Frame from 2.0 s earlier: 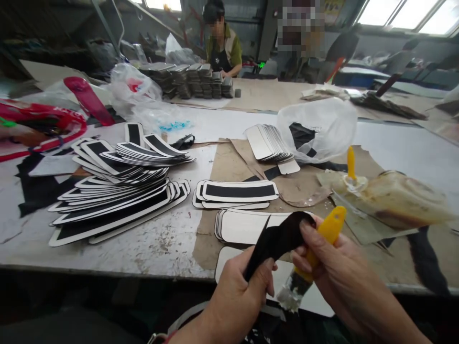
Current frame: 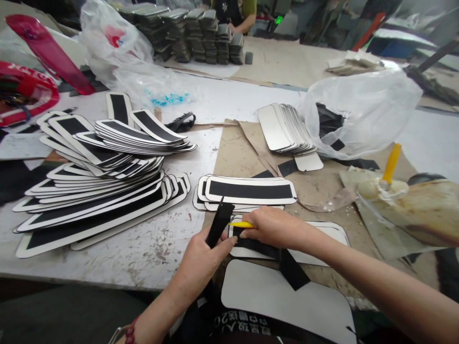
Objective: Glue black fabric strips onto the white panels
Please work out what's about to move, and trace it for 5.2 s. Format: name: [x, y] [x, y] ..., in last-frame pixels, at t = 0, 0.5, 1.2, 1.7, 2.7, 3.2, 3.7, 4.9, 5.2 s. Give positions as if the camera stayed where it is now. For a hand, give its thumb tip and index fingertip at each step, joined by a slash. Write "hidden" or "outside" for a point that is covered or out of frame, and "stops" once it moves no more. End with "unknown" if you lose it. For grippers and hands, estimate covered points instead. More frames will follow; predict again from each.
yellow-handled glue brush: [244, 225] [311, 232] [318, 228] [319, 227] [362, 252] [390, 264] [411, 264] [387, 249] [383, 246]
bundle of black fabric strips: [219, 226] [219, 221] [216, 221] [215, 218] [209, 219] [200, 218] [198, 219] [203, 217] [202, 216]
black fabric strip: [276, 253] [277, 244] [271, 237] [275, 238] [277, 242] [288, 243] [286, 243] [286, 236] [284, 232]
white rounded panel: [293, 247] [293, 247] [293, 247] [293, 247] [278, 244] [292, 249] [290, 250] [291, 241] [287, 237]
left hand: [234, 235]/[228, 242] [236, 234]/[227, 240] [235, 234]/[224, 241] [236, 235]/[224, 236] [234, 237]/[225, 231] [227, 235]/[219, 237] [226, 233]/[217, 238] [235, 229]/[226, 221] [232, 226]/[222, 222]
right hand: [244, 235]/[250, 234] [301, 239]/[309, 246] [314, 231]/[322, 233] [317, 234]/[323, 234] [347, 244]/[350, 260] [347, 247]/[365, 270] [369, 247]/[382, 269] [357, 240]/[353, 249] [356, 237]/[347, 237]

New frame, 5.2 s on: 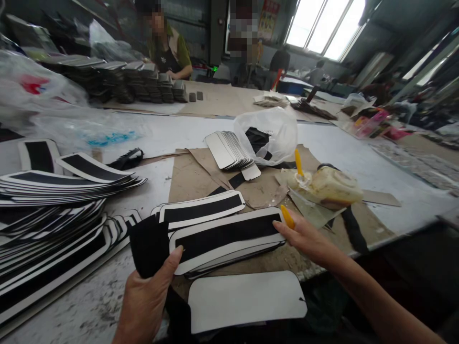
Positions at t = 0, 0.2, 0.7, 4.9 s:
yellow-handled glue brush: [289, 220] [289, 218] [296, 222] [303, 210]
bundle of black fabric strips: [149, 247] [145, 245] [140, 241] [174, 247]
black fabric strip: [228, 235] [227, 234] [228, 235] [207, 201]
white rounded panel: [228, 238] [226, 237] [228, 237] [207, 202]
white rounded panel: [247, 300] [247, 300] [247, 300] [240, 238]
left hand: [182, 246]/[174, 246] [181, 246]/[172, 240] [177, 249]/[173, 245] [191, 252]/[188, 285]
right hand: [274, 220]/[272, 222] [272, 221]/[275, 225] [280, 214]/[283, 222] [310, 202]/[301, 203]

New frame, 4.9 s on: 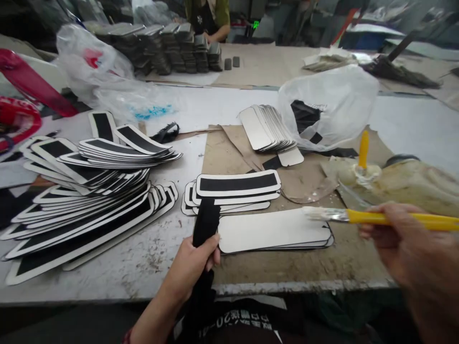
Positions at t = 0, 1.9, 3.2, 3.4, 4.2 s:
yellow-handled glue brush: [373, 218] [320, 275] [341, 233] [344, 227] [238, 224]
bundle of black fabric strips: [206, 226] [203, 243] [249, 304] [193, 258] [203, 234]
black fabric strip: hidden hidden hidden [313, 245] [251, 245]
left hand: [222, 234]/[218, 263] [226, 259]/[233, 274] [260, 312]/[261, 332] [217, 266]/[212, 264] [218, 239]/[215, 228]
right hand: [390, 210]/[372, 208] [291, 269]/[282, 268] unknown

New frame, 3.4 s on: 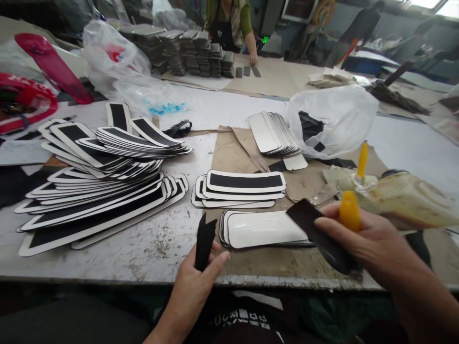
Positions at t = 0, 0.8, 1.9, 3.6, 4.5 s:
yellow-handled glue brush: [350, 218] [246, 217] [316, 218] [334, 207] [361, 221]
bundle of black fabric strips: [205, 243] [214, 223] [215, 217] hidden [202, 223]
black fabric strip: [321, 234] [259, 237] [273, 228] [271, 225] [279, 227]
left hand: [228, 251]/[221, 251] [229, 228]/[224, 219] [233, 224]/[221, 219] unknown
right hand: [303, 226]/[308, 229] [241, 224]/[246, 228] [311, 220]/[316, 225] [325, 204]/[325, 212] [335, 208]/[335, 214]

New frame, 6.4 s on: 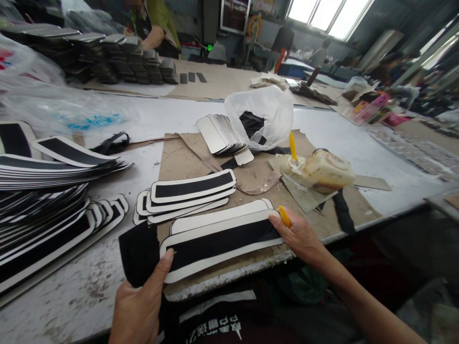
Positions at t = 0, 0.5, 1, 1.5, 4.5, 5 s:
yellow-handled glue brush: [285, 219] [291, 219] [293, 224] [286, 214] hidden hidden
bundle of black fabric strips: [140, 254] [142, 250] [142, 248] [136, 246] hidden hidden
left hand: [173, 248]/[163, 245] [178, 249]/[169, 241] [180, 247]/[170, 238] [176, 242]/[165, 233] unknown

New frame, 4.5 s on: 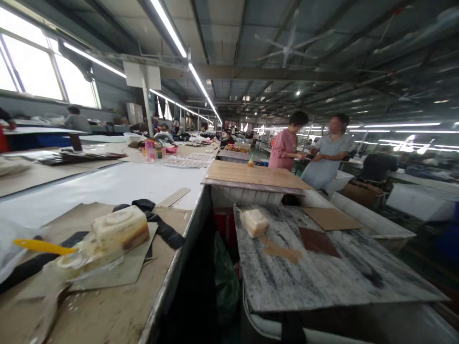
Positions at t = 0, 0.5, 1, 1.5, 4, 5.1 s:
yellow-handled glue brush: hidden hidden hidden outside [34, 316] hidden

